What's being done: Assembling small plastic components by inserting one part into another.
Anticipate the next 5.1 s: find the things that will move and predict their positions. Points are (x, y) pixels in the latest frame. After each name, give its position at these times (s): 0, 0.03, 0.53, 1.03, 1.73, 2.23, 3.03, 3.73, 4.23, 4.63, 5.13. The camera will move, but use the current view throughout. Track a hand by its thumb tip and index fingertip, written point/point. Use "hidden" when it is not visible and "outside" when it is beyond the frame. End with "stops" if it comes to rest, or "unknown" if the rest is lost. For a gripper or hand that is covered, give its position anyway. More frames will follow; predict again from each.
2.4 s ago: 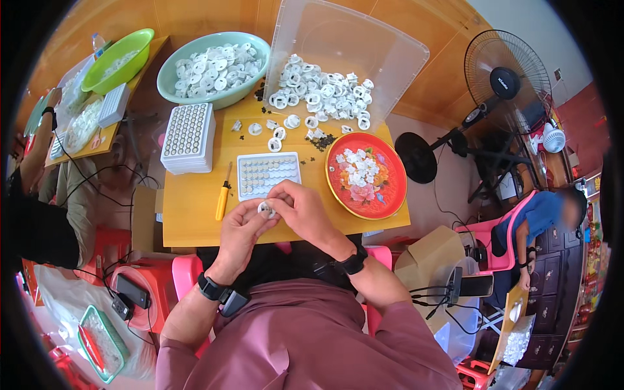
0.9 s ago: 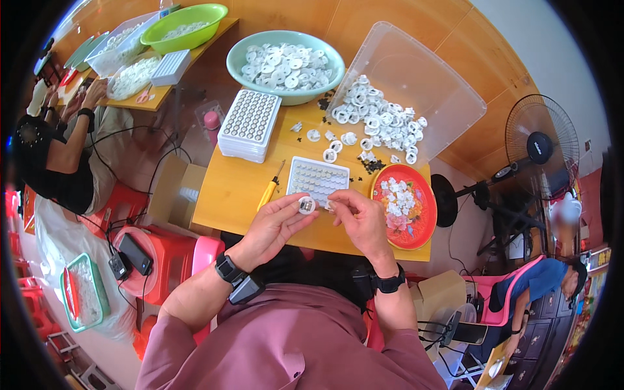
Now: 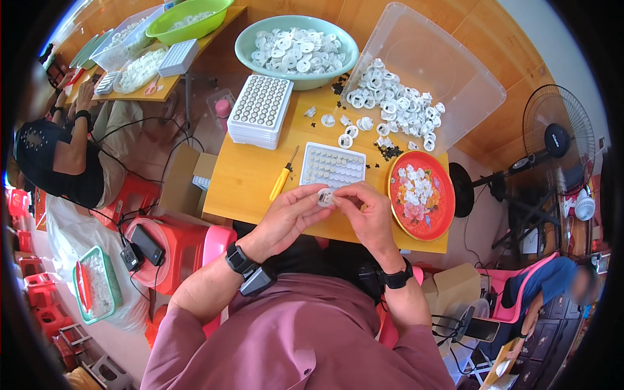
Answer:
white round plastic housing: (326, 198) (325, 198) (326, 198) (327, 199) (323, 204) (328, 204) (326, 203) (328, 199) (325, 195) (274, 165) (245, 173)
left hand: (315, 195)/(326, 187) (315, 195)/(326, 187) (316, 196)/(326, 188) (316, 196)/(326, 189) (323, 202)/(324, 197) (320, 196)/(327, 195) (320, 201)/(325, 191) (317, 197)/(325, 185) (313, 192)/(325, 186) (266, 168)/(269, 153) (234, 175)/(240, 158)
right hand: (338, 199)/(338, 194) (338, 198)/(338, 193) (334, 201)/(335, 195) (334, 200)/(335, 197) (330, 204)/(329, 199) (334, 204)/(333, 200) (332, 209)/(334, 199) (330, 208)/(334, 193) (326, 208)/(329, 193) (320, 203)/(313, 190) (284, 197)/(286, 196)

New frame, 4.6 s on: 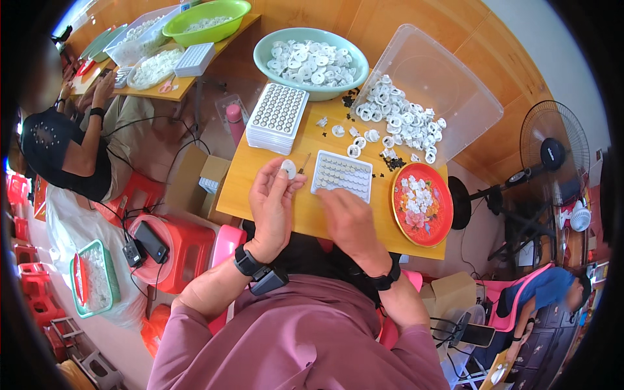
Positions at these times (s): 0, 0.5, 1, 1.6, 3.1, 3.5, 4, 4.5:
white round plastic housing: (288, 170) (259, 176) (299, 216) (295, 212) (288, 204) stops
yellow screwdriver: (301, 172) (298, 185) (331, 217) (317, 240) (298, 229) (292, 225) stops
left hand: (280, 172)/(283, 159) (250, 177)/(255, 162) (288, 212)/(302, 205) (285, 210)/(298, 200) (277, 201)/(289, 190) stops
right hand: (329, 208)/(323, 195) (293, 201)/(296, 200) (338, 229)/(338, 207) (318, 256)/(315, 234) (299, 244)/(295, 222) stops

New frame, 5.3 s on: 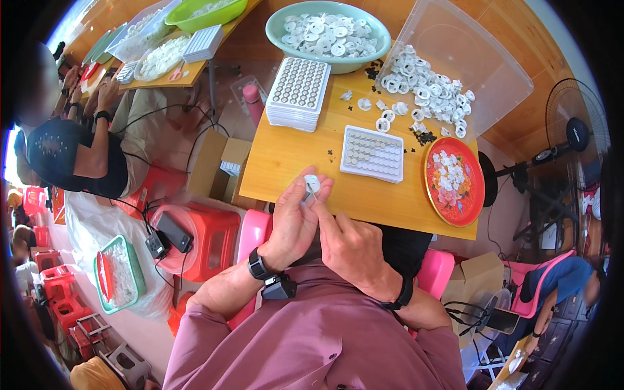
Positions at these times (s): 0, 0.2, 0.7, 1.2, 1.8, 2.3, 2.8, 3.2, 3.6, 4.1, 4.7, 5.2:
white round plastic housing: (312, 183) (312, 183) (310, 180) (292, 173) (304, 176) (353, 175) (363, 173) (366, 179) (352, 163) (359, 150) hidden hidden
yellow screwdriver: (323, 210) (322, 209) (319, 206) (335, 171) (325, 144) stops
white round plastic housing: (382, 125) (382, 125) (382, 125) (382, 125) (382, 125) (382, 125) (382, 125) (382, 125) (382, 125) (383, 125) (383, 126) (365, 173)
left hand: (298, 179)/(312, 171) (298, 179)/(313, 170) (297, 177)/(310, 167) (278, 171)/(284, 159) (288, 174)/(299, 163) (340, 171)/(350, 160) (356, 177)/(356, 160) (353, 178)/(362, 163) (338, 160)/(351, 150) (342, 166)/(349, 153) (338, 163)/(349, 162) (350, 168)/(363, 160)
right hand: (328, 227)/(322, 197) (328, 226)/(322, 197) (325, 222)/(317, 200) (336, 190)/(331, 170) (335, 184)/(334, 172) (361, 189)/(365, 175) (368, 189)/(375, 178) (371, 191)/(378, 180) (403, 161)/(405, 153) (370, 139)/(368, 135) (391, 121)/(391, 118) (373, 168)/(373, 164)

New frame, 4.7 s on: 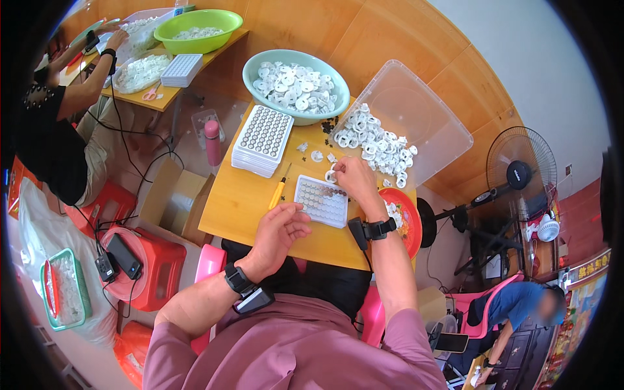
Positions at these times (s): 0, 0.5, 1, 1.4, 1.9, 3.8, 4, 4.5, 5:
white round plastic housing: (331, 176) (314, 218) (298, 204) (304, 210) (307, 213) (304, 209) (306, 210) (307, 213) (305, 217)
silver button batteries: hidden hidden hidden (321, 201) (309, 212) (303, 209) (306, 211) (305, 214) (304, 217)
left hand: (291, 208)/(301, 207) (301, 213)/(312, 206) (286, 203)/(293, 194) (292, 207)/(301, 201) (296, 211)/(305, 203) (292, 206)/(302, 199) (293, 208)/(304, 201) (296, 210)/(306, 205) (293, 216)/(302, 209)
right hand: (338, 172)/(339, 170) (321, 214)/(321, 211) (327, 199)/(326, 195) (326, 202)/(326, 198) (316, 214)/(318, 215) (319, 208)/(320, 204) (314, 212)/(315, 209) (314, 215)/(315, 212) (312, 220)/(314, 219)

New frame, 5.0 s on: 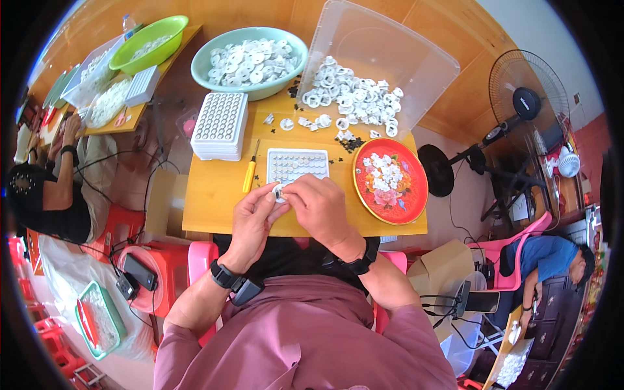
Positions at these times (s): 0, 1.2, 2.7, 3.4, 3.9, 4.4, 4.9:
white round plastic housing: (280, 193) (287, 200) (284, 205) (284, 194) (287, 193) (295, 198) (296, 201)
silver button batteries: (280, 193) (286, 199) hidden (284, 195) (287, 193) (293, 199) hidden
small white plastic cap: hidden hidden hidden (378, 182) (344, 160) (298, 196) (296, 199)
left hand: (271, 195)/(280, 185) (287, 204)/(288, 192) (286, 204)/(288, 197) (272, 190)/(286, 184) (273, 192)/(284, 182) (283, 196)/(295, 189) (283, 197)/(296, 189)
right hand: (289, 194)/(291, 192) (297, 189)/(296, 188) (407, 144)/(406, 141) (386, 180)/(390, 177) (351, 163)/(350, 160) (307, 197)/(305, 192) (303, 199)/(303, 193)

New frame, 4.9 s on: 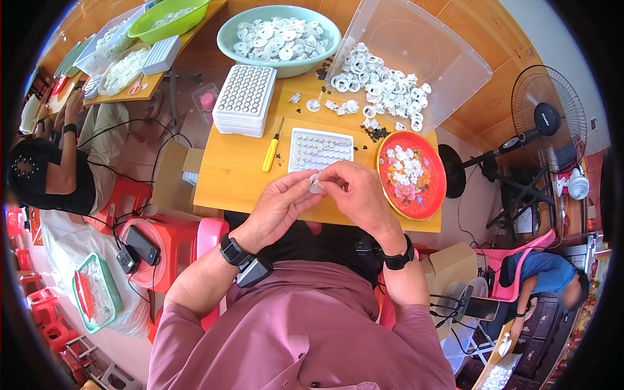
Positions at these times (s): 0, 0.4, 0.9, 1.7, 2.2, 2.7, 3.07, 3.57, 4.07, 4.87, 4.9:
white round plastic housing: (317, 184) (311, 184) (309, 188) (312, 179) (313, 179) (311, 175) (304, 175) (301, 167) (309, 173) hidden hidden
left hand: (305, 179)/(317, 172) (308, 184)/(313, 174) (308, 184)/(310, 180) (300, 176)/(311, 170) (304, 180)/(312, 172) (304, 180)/(307, 167) (304, 181)/(302, 162) (303, 175)/(303, 157) (300, 172)/(307, 160) (298, 171)/(309, 169) (299, 171)/(310, 169)
right hand: (325, 183)/(325, 177) (321, 184)/(323, 178) (315, 187)/(317, 182) (318, 185)/(319, 174) (319, 185)/(322, 178) (318, 183)/(322, 174) (313, 193)/(315, 177) (313, 182)/(313, 168) (316, 171)/(310, 158) (328, 107)/(321, 100) (329, 107)/(322, 100)

